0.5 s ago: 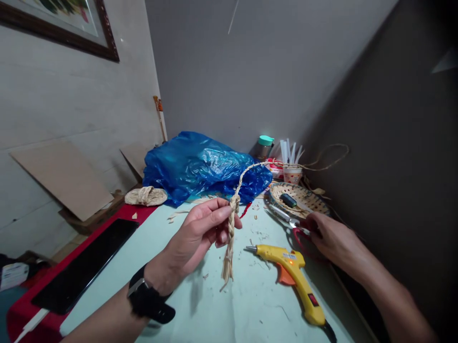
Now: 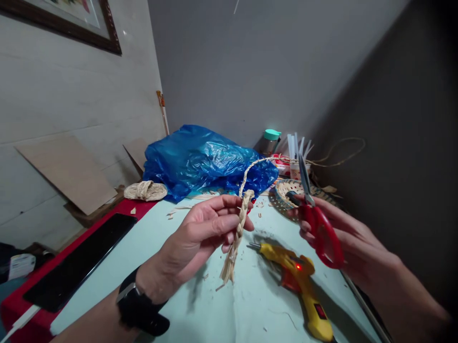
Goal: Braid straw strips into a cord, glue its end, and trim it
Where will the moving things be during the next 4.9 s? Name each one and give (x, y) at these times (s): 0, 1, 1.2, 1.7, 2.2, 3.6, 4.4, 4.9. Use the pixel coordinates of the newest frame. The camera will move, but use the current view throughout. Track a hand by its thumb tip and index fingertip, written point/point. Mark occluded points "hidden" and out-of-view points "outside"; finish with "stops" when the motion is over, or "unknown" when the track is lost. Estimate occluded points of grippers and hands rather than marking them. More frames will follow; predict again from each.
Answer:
red-handled scissors: (311, 208) (296, 236) (297, 233) (298, 233) (278, 235) (305, 226) (285, 245) (283, 240)
braided straw cord: (247, 196) (264, 209) (267, 218) (262, 221) (251, 210) (286, 226) (257, 210) (259, 209)
left hand: (243, 216)/(249, 204) (270, 248)/(274, 213) (269, 255)/(273, 218) (264, 236)/(272, 248) (251, 222)/(259, 219) (274, 261)/(280, 255) (252, 228)/(252, 214) (252, 234)/(267, 217)
right hand: (320, 220)/(303, 199) (273, 248)/(277, 224) (273, 252)/(276, 225) (277, 246)/(279, 222) (273, 245)/(272, 232) (292, 227)/(291, 208) (301, 256)/(287, 230) (287, 253)/(283, 220)

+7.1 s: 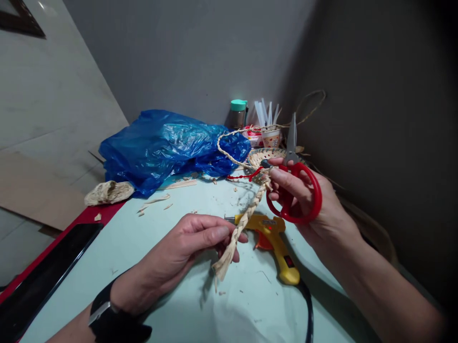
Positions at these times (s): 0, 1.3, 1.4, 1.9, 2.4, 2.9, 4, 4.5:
red-handled scissors: (292, 170) (251, 201) (239, 202) (239, 205) (241, 203) (259, 186) (233, 214) (236, 209)
braided straw cord: (260, 189) (210, 200) (204, 191) (204, 192) (206, 194) (226, 194) (205, 195) (209, 192)
left hand: (234, 229)/(246, 238) (214, 206)/(219, 200) (208, 203)/(215, 196) (205, 208)/(212, 190) (213, 205)/(219, 208) (214, 208)/(221, 209) (211, 207)/(215, 198) (215, 210)/(220, 203)
right hand: (270, 169)/(272, 162) (242, 211)/(237, 194) (242, 217)/(233, 192) (243, 214)/(236, 185) (253, 204)/(240, 190) (239, 193)/(243, 190) (230, 229)/(228, 203) (243, 218)/(236, 190)

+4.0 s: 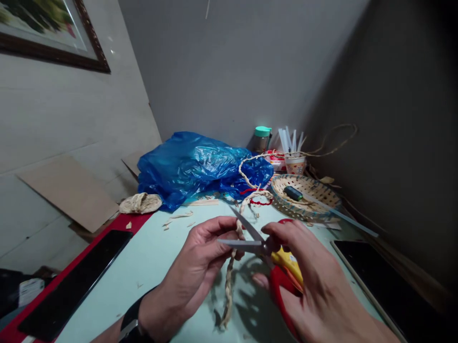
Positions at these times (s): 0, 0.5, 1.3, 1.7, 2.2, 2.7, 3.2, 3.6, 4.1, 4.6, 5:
red-handled scissors: (266, 249) (268, 242) (268, 239) (267, 243) (284, 231) (296, 217) (307, 215) (306, 216) (297, 223) (283, 231) (281, 233)
braided straw cord: (240, 225) (246, 223) (245, 223) (245, 214) (252, 224) (274, 231) (280, 228) (280, 229) (272, 230) (242, 210) (241, 206)
left hand: (246, 238)/(250, 230) (251, 242)/(258, 237) (249, 236)/(253, 227) (253, 239)/(261, 235) (249, 247)/(254, 235) (265, 271)/(268, 253) (276, 274)/(278, 275) (273, 272)/(267, 280) (273, 271)/(271, 274) (236, 237)/(238, 219) (233, 237)/(239, 217)
right hand: (263, 264)/(262, 236) (274, 253)/(269, 223) (273, 254)/(268, 219) (279, 253)/(269, 228) (274, 235)/(273, 232) (280, 221)/(276, 217) (283, 236)/(288, 214) (282, 238)/(287, 222) (272, 253)/(279, 223) (274, 249)/(275, 232) (281, 248)/(274, 228)

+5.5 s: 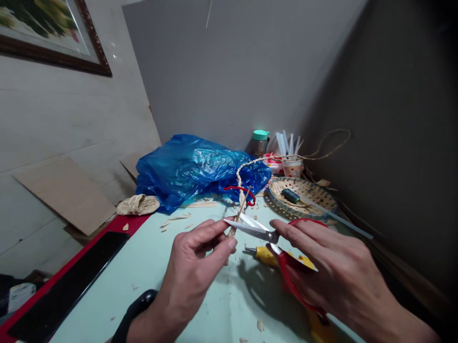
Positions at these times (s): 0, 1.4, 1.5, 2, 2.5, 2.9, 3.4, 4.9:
red-handled scissors: (273, 238) (280, 230) (280, 229) (306, 217) (285, 232) (262, 248) (264, 239) (268, 241)
braided straw cord: (241, 208) (254, 224) (254, 227) (255, 227) (260, 230) (251, 217) (251, 216) (255, 213)
left hand: (237, 237)/(241, 240) (241, 235)/(240, 232) (244, 240)/(241, 236) (241, 240)/(243, 242) (255, 256)/(262, 250) (241, 248)/(248, 228) (244, 240)/(248, 234) (242, 239)/(251, 237)
right hand: (290, 246)/(276, 228) (265, 235)/(261, 226) (265, 235)/(261, 223) (282, 221)/(282, 210) (271, 237)/(267, 222) (272, 264)/(265, 228) (273, 252)/(265, 222) (282, 253)/(268, 234)

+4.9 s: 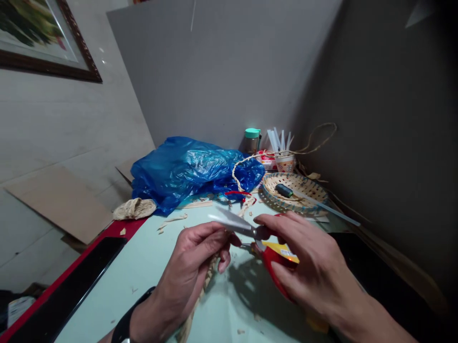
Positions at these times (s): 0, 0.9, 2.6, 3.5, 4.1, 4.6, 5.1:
red-handled scissors: (258, 234) (265, 232) hidden (259, 233) (260, 231) (262, 233) (273, 218)
braided straw cord: (244, 208) (243, 206) (250, 215) (226, 219) (232, 210) (236, 208) (231, 211)
left hand: (232, 234)/(240, 231) (239, 241)/(244, 239) (238, 240)/(251, 231) (226, 230)/(231, 218) (226, 229)/(232, 217) (231, 231)/(235, 218) (225, 226)/(224, 213)
right hand: (271, 245)/(257, 228) (275, 233)/(264, 214) unknown

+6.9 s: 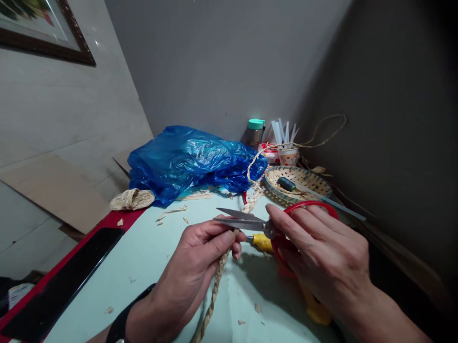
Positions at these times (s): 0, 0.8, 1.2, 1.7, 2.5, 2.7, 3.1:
red-handled scissors: (269, 229) (283, 222) (282, 215) (264, 222) (267, 225) (263, 228) (263, 230)
braided straw cord: (245, 210) (247, 218) (250, 215) (228, 211) (235, 214) (233, 217) (240, 209)
left hand: (242, 230)/(249, 232) (235, 227)/(241, 229) (238, 224)/(246, 234) (224, 214)/(231, 214) (227, 220)/(237, 224) (228, 222)/(237, 226) (231, 221)/(239, 229)
right hand: (280, 225)/(267, 209) (267, 223)/(265, 209) (275, 223)/(277, 201) (272, 235)/(263, 216) (275, 234)/(260, 213) (272, 237)/(258, 215) (272, 236)/(257, 218)

